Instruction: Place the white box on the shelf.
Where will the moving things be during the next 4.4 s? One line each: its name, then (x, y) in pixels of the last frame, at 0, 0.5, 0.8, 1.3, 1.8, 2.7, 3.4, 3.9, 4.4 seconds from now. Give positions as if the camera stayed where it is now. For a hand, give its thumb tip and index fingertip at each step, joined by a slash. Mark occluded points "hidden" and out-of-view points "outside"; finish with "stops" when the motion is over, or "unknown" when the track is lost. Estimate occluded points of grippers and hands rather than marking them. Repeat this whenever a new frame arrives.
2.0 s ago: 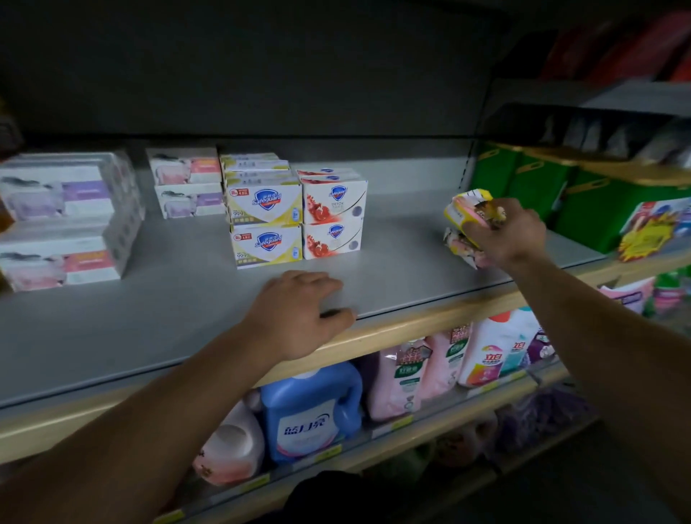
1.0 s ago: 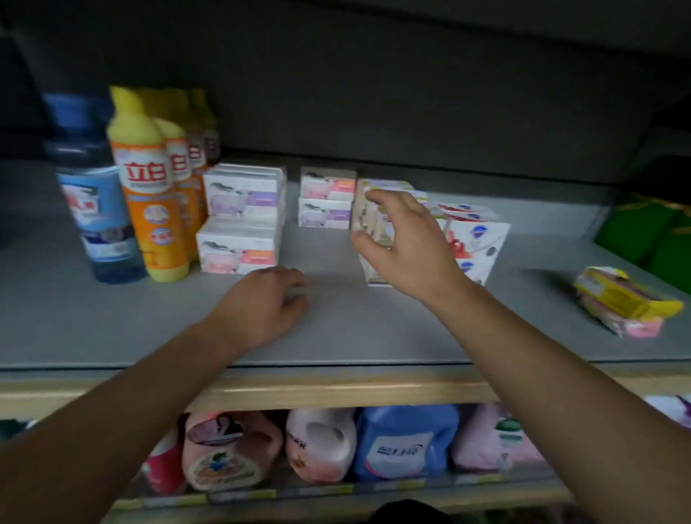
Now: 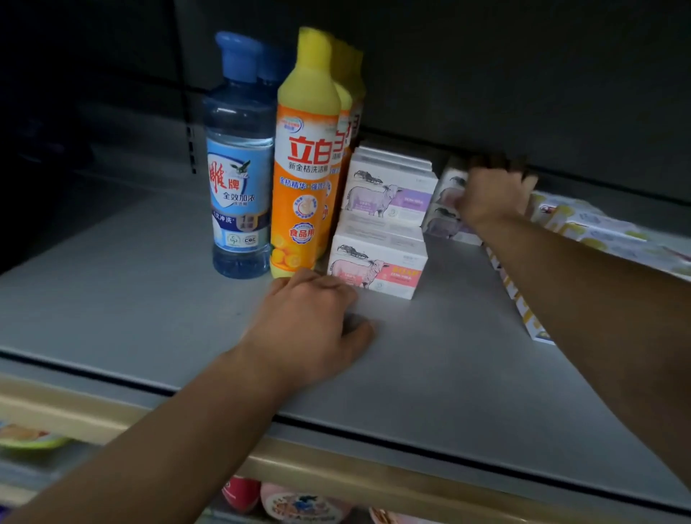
white and pink soap box: (458, 190) (491, 168) (455, 286) (416, 335) (446, 348) (435, 341) (443, 343) (429, 343) (434, 246)
left hand: (371, 319)/(346, 308) (367, 322)/(348, 305) (406, 321)/(406, 277) (382, 298)/(394, 304) (400, 296)/(396, 325) (404, 342)/(409, 281) (403, 347)/(400, 317) (390, 320)/(388, 297) (356, 372)/(342, 317)
right hand: (448, 195)/(473, 177) (480, 182)/(503, 139) (448, 291)/(445, 222) (423, 392)/(458, 283) (490, 347)/(464, 347) (454, 356)/(479, 314) (460, 371)/(465, 321) (454, 348)/(465, 299) (449, 255)/(458, 206)

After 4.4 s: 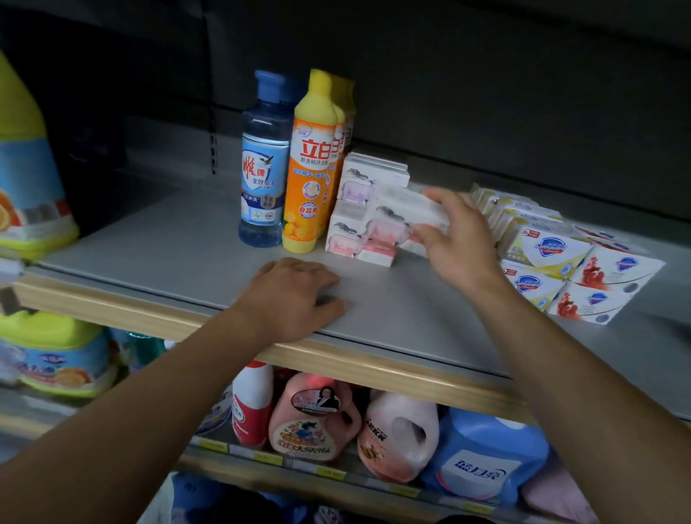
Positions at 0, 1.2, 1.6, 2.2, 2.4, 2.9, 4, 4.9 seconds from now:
white and pink soap box: (404, 219) (374, 195) stops
white and purple soap box: (432, 215) (432, 215) (432, 215) (432, 215) (438, 216) (428, 216) (405, 299) (406, 282)
left hand: (347, 300)/(338, 274) (343, 298)/(339, 272) (373, 292)/(374, 268) (463, 240)/(453, 218) (457, 229)/(444, 203) (438, 225)/(436, 203) (427, 264)/(417, 284) (385, 258)/(385, 273)
right hand: (414, 225)/(420, 191) (399, 207)/(410, 184) (494, 330)/(501, 307) (503, 334)/(507, 320) (506, 331)/(509, 321) (506, 331)/(509, 317) (431, 330)/(432, 256) (440, 304)/(445, 260)

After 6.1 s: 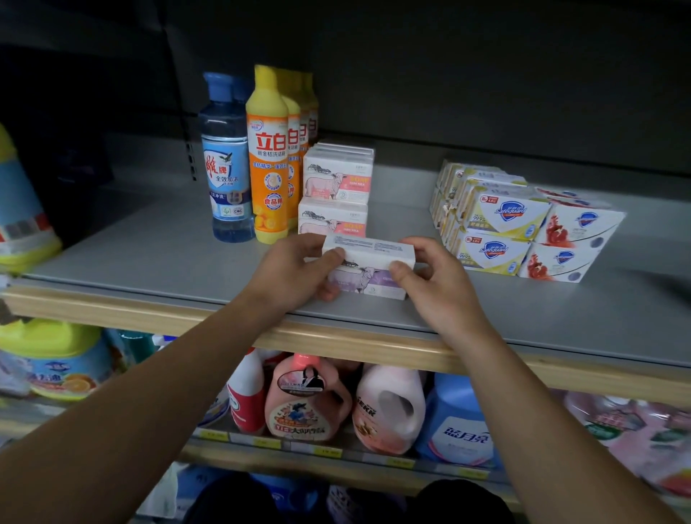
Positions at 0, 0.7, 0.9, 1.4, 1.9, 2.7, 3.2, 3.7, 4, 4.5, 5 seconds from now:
white and purple soap box: (367, 267) (345, 218) (333, 176) (327, 186) (328, 187) (339, 186) stops
white and yellow Safeguard soap box: (506, 212) (506, 212) (506, 212) (506, 212) (506, 212) (506, 212) (506, 212) (509, 212) (503, 215) (447, 230) (367, 252)
left hand: (340, 251)/(346, 247) (302, 277)/(289, 271) (301, 277)/(289, 269) (301, 277)/(287, 273) (298, 275)/(288, 264) (301, 277)/(288, 268) (367, 261)/(365, 241) (492, 216)/(490, 170) (483, 219)/(494, 181) (429, 243)/(432, 201) (349, 249)/(355, 232)
right hand: (392, 262)/(398, 240) (345, 216)/(348, 184) (336, 174)/(342, 146) (328, 184)/(328, 156) (333, 184)/(332, 155) (353, 212)/(365, 179) (474, 298)/(488, 288) (478, 297)/(489, 292) (480, 296)/(488, 289) (477, 299)/(487, 284) (387, 282)/(386, 222)

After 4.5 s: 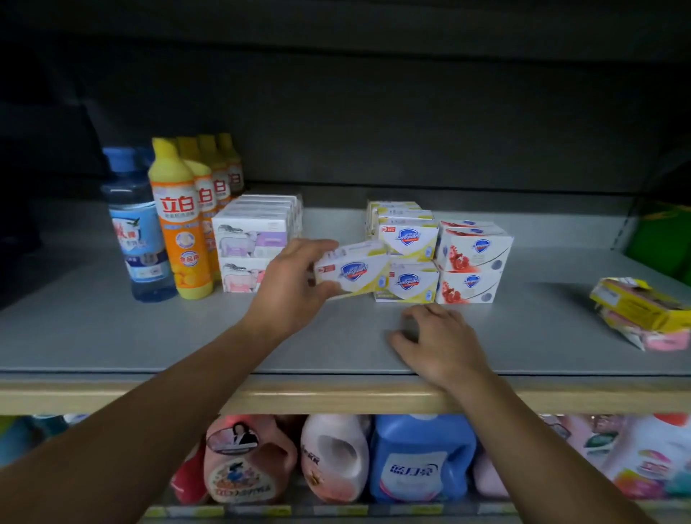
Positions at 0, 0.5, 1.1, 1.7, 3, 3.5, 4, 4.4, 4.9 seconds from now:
white and yellow Safeguard soap box: (352, 270) (281, 299) (295, 302) (288, 304) (317, 293) (322, 252) (321, 232) (320, 229) (323, 234)
left hand: (336, 284)/(333, 245) (260, 298)/(267, 281) (264, 284)/(257, 314) (256, 289)/(262, 275) (245, 258)/(244, 235) (269, 255)/(262, 221) (268, 255)/(261, 219) (267, 256)/(261, 218) (279, 256)/(272, 220)
right hand: (392, 332)/(405, 314) (302, 327)/(294, 269) (326, 271)/(321, 314) (306, 298)/(308, 272) (323, 292)/(313, 268) (334, 253)/(323, 233) (310, 248)/(319, 223) (312, 248)/(317, 211) (360, 316)/(369, 296)

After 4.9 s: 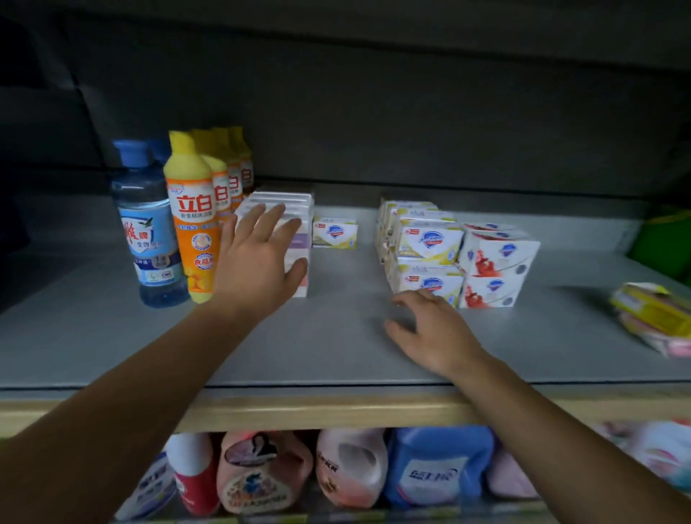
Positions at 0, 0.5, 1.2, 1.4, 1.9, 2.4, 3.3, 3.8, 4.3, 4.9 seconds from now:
white and yellow Safeguard soap box: (430, 285) (430, 285) (426, 290) (414, 288) (355, 317) (321, 301) (330, 295) (326, 308) (332, 300) (345, 240)
left hand: (302, 260)/(294, 221) (409, 298)/(403, 260) (413, 293)/(407, 261) (402, 288)/(398, 260) (343, 307)/(346, 309) (301, 292)/(310, 289) (299, 294)/(307, 291) (300, 304)/(304, 296) (303, 295)/(307, 295) (299, 232)/(289, 214)
right hand: (386, 323)/(393, 301) (432, 337)/(443, 324) (438, 338)/(443, 323) (438, 338)/(445, 322) (374, 345)/(383, 280) (342, 286)/(340, 308) (350, 321)/(366, 274) (339, 319)/(347, 287) (336, 322)/(347, 273) (346, 243)/(353, 216)

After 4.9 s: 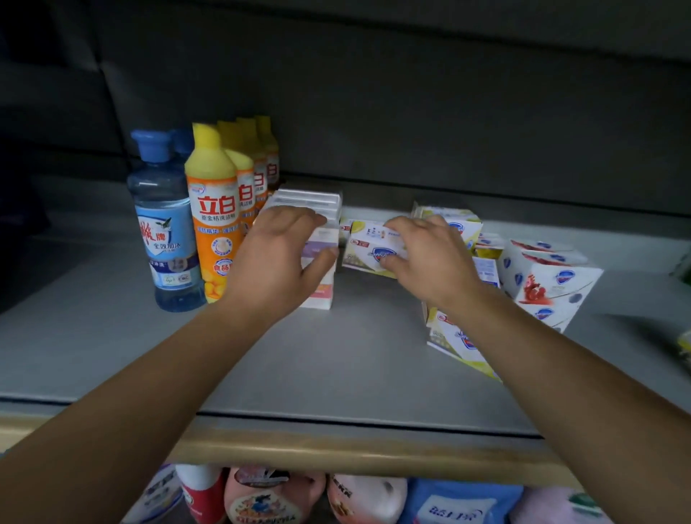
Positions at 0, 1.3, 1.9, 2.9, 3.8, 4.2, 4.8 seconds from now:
white and yellow Safeguard soap box: (378, 251) (363, 240) stops
white and yellow Safeguard soap box: (464, 344) (464, 344) (420, 349) (367, 325) (366, 334) (366, 331) (368, 341)
left hand: (332, 245)/(321, 221) (330, 259)/(322, 224) (376, 337)/(379, 300) (326, 290)/(335, 326) (339, 328)/(342, 313) (327, 311)/(340, 314) (377, 346)/(371, 309)
right hand: (380, 256)/(389, 225) (408, 274)/(413, 261) (410, 358)/(412, 319) (412, 311)/(389, 332) (382, 349)/(396, 315) (382, 353)/(388, 314) (442, 292)/(451, 266)

